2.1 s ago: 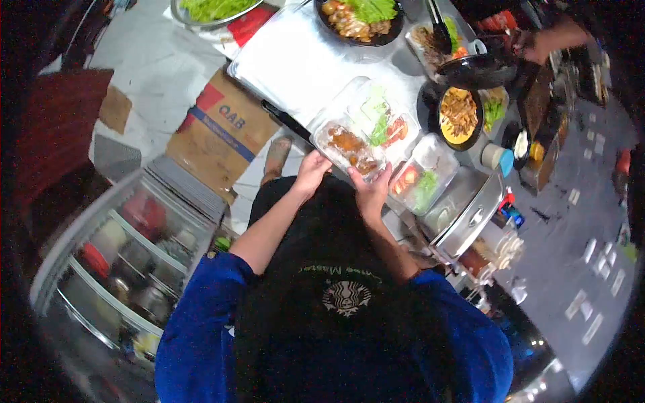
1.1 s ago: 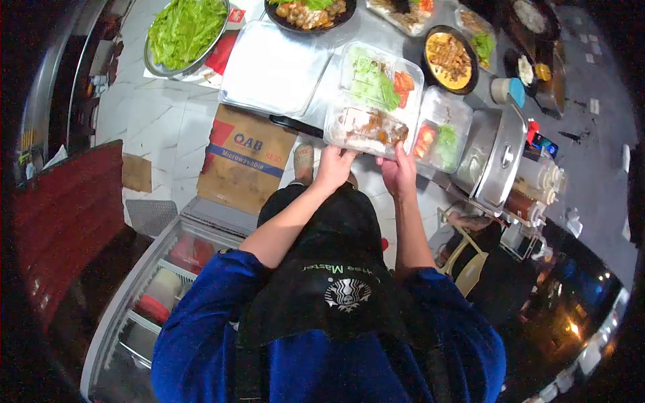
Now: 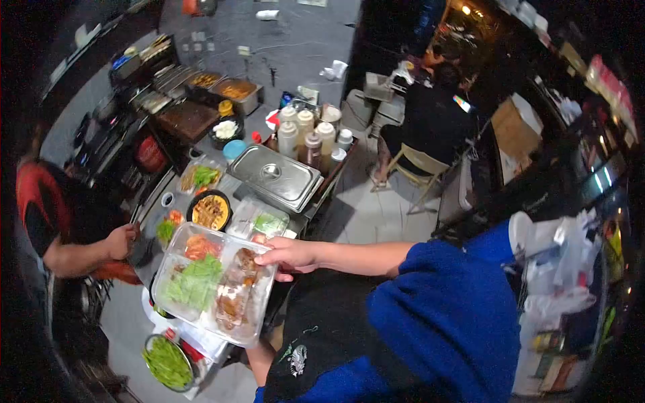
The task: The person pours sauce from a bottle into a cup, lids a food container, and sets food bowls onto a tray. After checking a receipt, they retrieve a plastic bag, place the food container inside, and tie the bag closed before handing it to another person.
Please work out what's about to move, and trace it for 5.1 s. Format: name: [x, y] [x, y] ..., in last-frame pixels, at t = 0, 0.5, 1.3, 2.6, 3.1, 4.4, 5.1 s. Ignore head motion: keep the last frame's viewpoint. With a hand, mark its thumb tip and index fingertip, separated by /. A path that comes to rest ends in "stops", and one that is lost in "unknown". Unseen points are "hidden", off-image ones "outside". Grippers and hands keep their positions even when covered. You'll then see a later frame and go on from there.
clear lidded meal container with chicken and salad: [214, 282] [264, 243] [417, 189] [373, 229] [381, 225] [351, 238] [268, 233]
left hand: [250, 280]/[243, 270] [306, 251]/[301, 234] [487, 167]/[480, 157] [383, 204]/[378, 207] [398, 215]/[395, 218] [328, 250]/[344, 239] [246, 333]/[252, 336]
right hand: [257, 261]/[251, 264] [354, 229]/[349, 242] [487, 184]/[482, 196] [444, 189]/[436, 201] [441, 195]/[426, 201] [385, 206]/[370, 217] [297, 232]/[290, 229]

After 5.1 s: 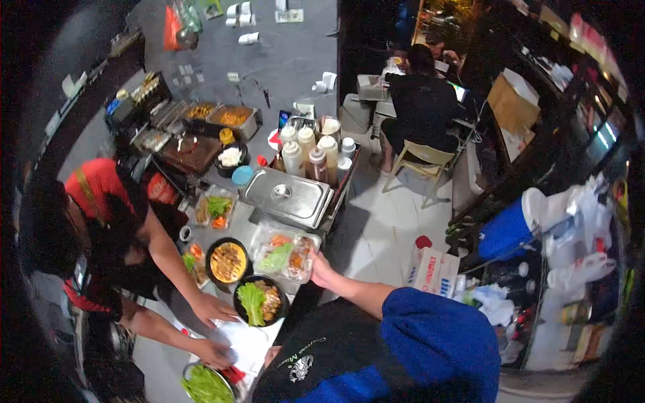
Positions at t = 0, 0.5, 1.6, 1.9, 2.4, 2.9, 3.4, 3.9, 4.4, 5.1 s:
clear lidded meal container with chicken and salad: [285, 253] [279, 248] stops
black bowl of meat and lettuce: [259, 300] [259, 300] [259, 300] [259, 300] [259, 300] [259, 300] [259, 300] [238, 306] [222, 337] [235, 335]
left hand: [276, 349]/[281, 351] [279, 302]/[281, 303] [321, 244]/[307, 229] [365, 277]/[362, 273] [339, 263]/[340, 261] [333, 254]/[333, 257] [310, 318]/[311, 315] [261, 330]/[268, 332] [236, 358]/[242, 360] [316, 375]/[319, 370]
right hand: [310, 249]/[303, 246] [296, 252]/[298, 253] [428, 257]/[427, 258] [422, 238]/[422, 245] [397, 245]/[394, 251] [374, 208]/[377, 210] [343, 228]/[348, 228] [316, 273]/[319, 274] [302, 290]/[304, 288] [232, 278]/[230, 267]

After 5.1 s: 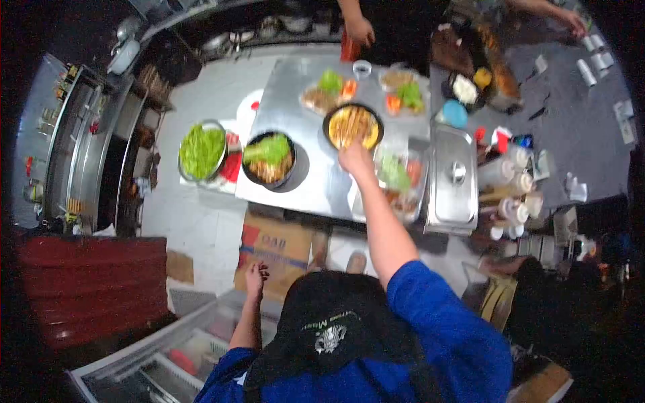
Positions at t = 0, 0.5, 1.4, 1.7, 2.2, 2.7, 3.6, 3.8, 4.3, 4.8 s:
black serving tray: hidden hidden hidden [333, 201] [332, 200] [345, 196] [301, 235] [284, 251] [265, 270] [229, 260]
left hand: [256, 259]/[263, 260] [316, 271]/[317, 271] [311, 245]/[312, 248] [313, 218]/[315, 220] [329, 202]/[323, 201] [341, 196]/[340, 195] [289, 250]/[288, 249] [275, 270]/[275, 272] [260, 302]/[262, 305] [229, 301]/[232, 304]
right hand: [338, 147]/[351, 139] [354, 263]/[356, 263] [352, 212]/[355, 204] [360, 200]/[363, 190] [346, 193]/[353, 185] [354, 189]/[360, 177] [359, 209]/[366, 204] [364, 214]/[366, 217] [335, 254]/[336, 258] [283, 182]/[292, 177]

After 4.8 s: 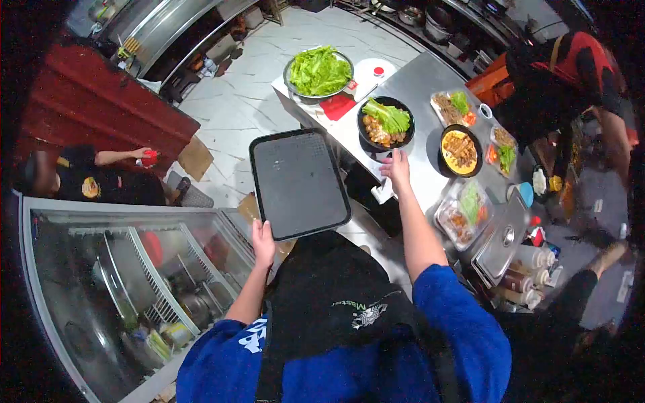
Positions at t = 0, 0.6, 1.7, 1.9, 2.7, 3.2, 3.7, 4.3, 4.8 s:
black bowl of meat and lettuce: [385, 124] [405, 119] [403, 92] stops
black bowl of omelette and meat: [460, 151] [460, 151] [460, 150] [459, 149] [457, 153] [453, 149] [449, 140] [397, 135] [387, 140]
black serving tray: [299, 183] [334, 131] [393, 121] stops
left hand: [267, 223]/[267, 227] [295, 157]/[291, 161] [347, 153]/[339, 145] [352, 141]/[348, 136] [404, 135]/[405, 137] [438, 137]/[437, 133] [425, 134]/[423, 131] [363, 146]/[361, 141] [344, 137]/[344, 135]
right hand: [395, 150]/[399, 151] [418, 139]/[416, 140] [451, 168]/[444, 167] [450, 168]/[446, 165] [447, 175]/[438, 175] [452, 173]/[445, 176] [446, 175]/[452, 177] [403, 171]/[408, 171] [401, 196]/[399, 200]

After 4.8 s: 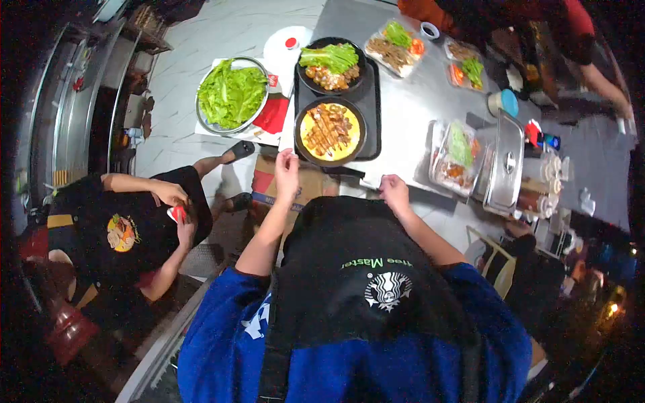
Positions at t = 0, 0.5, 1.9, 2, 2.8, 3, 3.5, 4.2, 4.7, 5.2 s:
white paper receipts: [371, 181] [377, 192] [427, 255] [410, 255] [320, 81] [333, 48] [383, 122] [372, 141] [365, 154] [378, 152]
left hand: [294, 156]/[293, 151] [327, 217]/[331, 215] [355, 231]/[363, 184] [351, 227]/[359, 177] [325, 167]/[330, 106] [306, 145]/[302, 97] [281, 163]/[286, 161] [384, 137]/[368, 129] [389, 131]/[369, 122] [406, 127]/[386, 115]
right hand: [383, 176]/[382, 179] [374, 187]/[374, 193] [437, 179]/[424, 157] [434, 168]/[421, 145] [387, 70]/[377, 63] [392, 55]/[379, 52] [383, 121]/[389, 126] [374, 147]/[379, 145] [405, 198]/[405, 197] [459, 195]/[448, 194]

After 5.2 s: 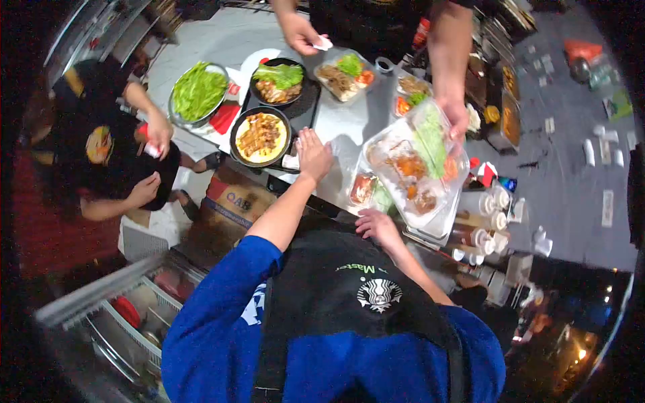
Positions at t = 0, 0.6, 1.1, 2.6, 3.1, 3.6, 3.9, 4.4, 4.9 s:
clear lidded meal container with chicken and salad: [417, 166] [423, 173] [428, 245] [471, 393] [482, 387] [481, 383] [481, 387] [484, 394] [476, 388]
white paper receipts: [293, 160] [306, 156] [306, 156] hidden hidden hidden hidden hidden hidden
left hand: [328, 143]/[311, 129] [415, 147]/[401, 157] [434, 215]/[419, 222] [480, 315]/[476, 309] [435, 312]/[428, 308] [457, 333]/[451, 329] [416, 319]/[409, 314] [435, 335]/[430, 330] [422, 322]/[419, 315]
right hand: [369, 212]/[360, 211] [461, 194]/[447, 184] [453, 278]/[454, 264] outside/[468, 400] [480, 399]/[481, 393] [479, 396]/[478, 390] [482, 396]/[482, 390] outside/[481, 401] [473, 401]/[474, 395]

